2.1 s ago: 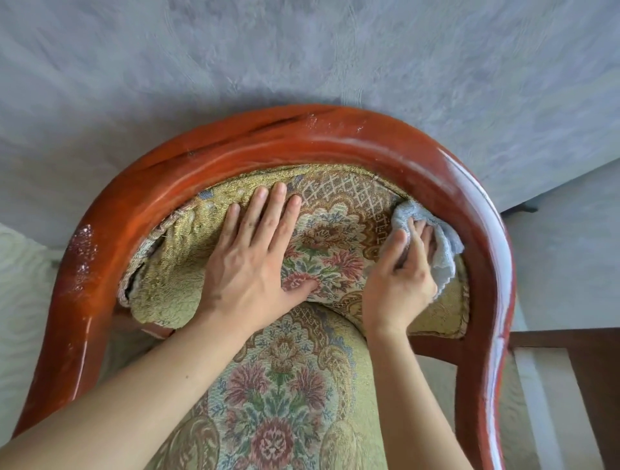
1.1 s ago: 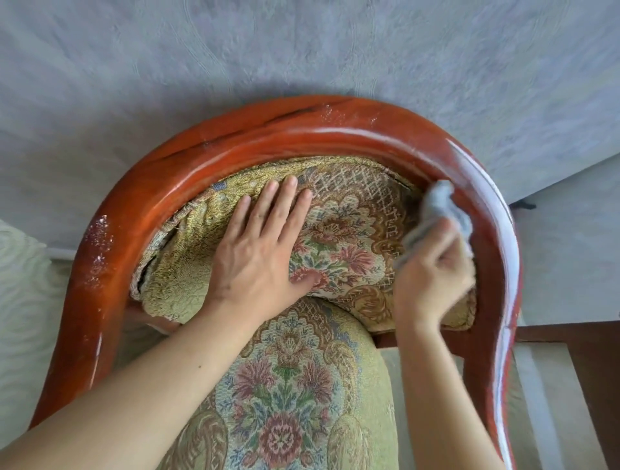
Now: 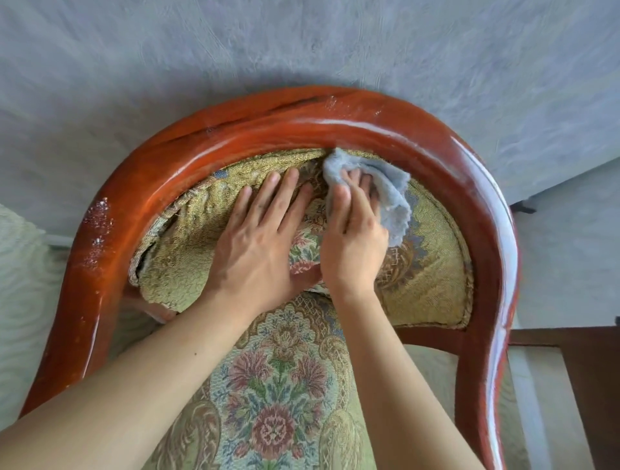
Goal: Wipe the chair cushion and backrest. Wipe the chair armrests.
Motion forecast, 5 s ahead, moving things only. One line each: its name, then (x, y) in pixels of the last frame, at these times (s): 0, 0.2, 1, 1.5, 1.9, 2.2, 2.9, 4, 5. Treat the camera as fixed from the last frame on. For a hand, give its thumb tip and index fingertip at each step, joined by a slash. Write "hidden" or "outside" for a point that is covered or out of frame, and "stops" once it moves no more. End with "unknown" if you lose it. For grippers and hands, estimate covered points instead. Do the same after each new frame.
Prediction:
gray cleaning rag: (373, 192) (398, 205) (374, 195) (277, 323) outside outside outside (39, 410) (98, 207)
left hand: (324, 265)/(300, 184) (330, 260)/(301, 182) (348, 255)/(302, 177) outside/(83, 384) outside outside outside outside (142, 351)/(52, 273)
right hand: (345, 186)/(336, 180) (423, 184)/(391, 213) (405, 181)/(381, 217) (320, 294)/(279, 323) (192, 419)/outside outside outside (28, 451)/(8, 420) (83, 260)/(75, 227)

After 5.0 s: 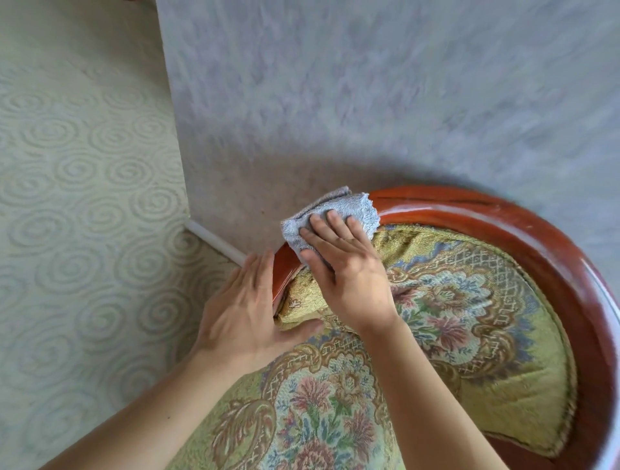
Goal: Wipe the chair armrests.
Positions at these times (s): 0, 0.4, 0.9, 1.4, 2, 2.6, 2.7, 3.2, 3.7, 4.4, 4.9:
gray cleaning rag: (329, 221) (284, 267) (368, 198) (411, 194) (540, 219) (546, 232) (548, 232) outside outside outside outside
left hand: (327, 321)/(268, 249) (297, 332)/(244, 284) (321, 319)/(259, 240) (354, 286)/(292, 208) (463, 258)/(423, 170) (482, 267)/(453, 186) (474, 269)/(450, 187) (478, 266)/(447, 187) (472, 265)/(447, 186) (589, 410)/outside outside
right hand: (308, 248)/(307, 227) (267, 286)/(259, 272) (346, 208)/(345, 189) (380, 197)/(380, 181) (509, 222)/(514, 202) (512, 230)/(521, 211) (516, 235)/(521, 215) outside (602, 309)/(619, 295) outside outside

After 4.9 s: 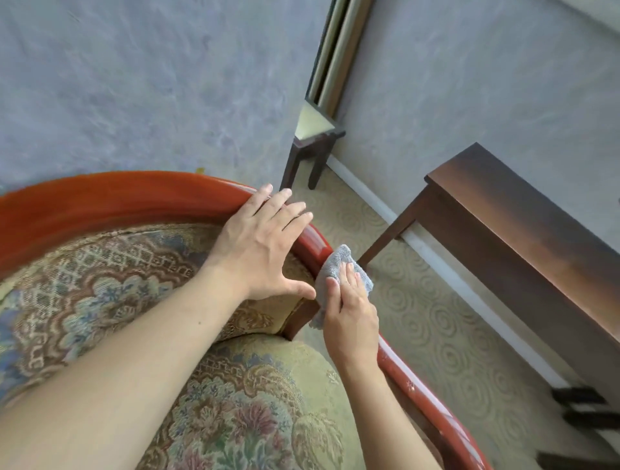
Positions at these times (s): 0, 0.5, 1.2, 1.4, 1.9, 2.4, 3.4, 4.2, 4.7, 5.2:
gray cleaning rag: (341, 278) (339, 275) (486, 397) (565, 446) (460, 427) (443, 409) (408, 374) (441, 415) (364, 314) (473, 435)
left hand: (321, 289)/(305, 204) (321, 287)/(304, 218) (358, 321)/(340, 258) (358, 320)/(336, 260) (355, 319)/(334, 261) (340, 316)/(331, 259) (332, 305)/(332, 256) (326, 302)/(329, 254) stops
right hand: (332, 280)/(340, 260) (332, 275)/(337, 256) (532, 400)/(506, 430) (607, 461)/outside (427, 412)/(438, 384) (420, 415)/(430, 379) (390, 385)/(395, 352) (444, 436)/(439, 395) (349, 304)/(357, 274) (487, 433)/(462, 403)

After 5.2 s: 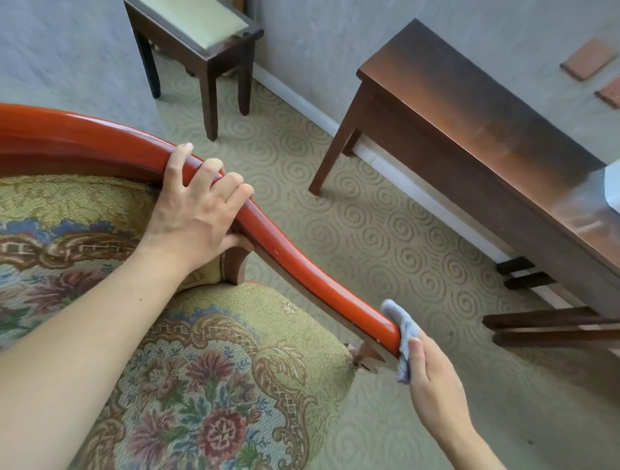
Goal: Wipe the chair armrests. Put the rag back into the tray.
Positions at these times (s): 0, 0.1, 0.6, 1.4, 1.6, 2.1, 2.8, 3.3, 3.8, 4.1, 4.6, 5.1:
gray cleaning rag: (405, 337) (406, 334) (322, 284) (260, 222) (226, 191) (364, 313) outside outside outside outside outside outside
left hand: (242, 238)/(233, 184) (243, 238)/(233, 184) (247, 237)/(233, 183) (226, 226)/(235, 146) (171, 214)/(171, 127) (271, 286)/(273, 208) outside outside outside outside outside outside
right hand: (418, 332)/(394, 310) (413, 331)/(386, 309) (318, 278)/(322, 251) (256, 201)/(256, 182) (226, 192)/(233, 165) (360, 312)/(354, 290) outside outside outside outside outside outside

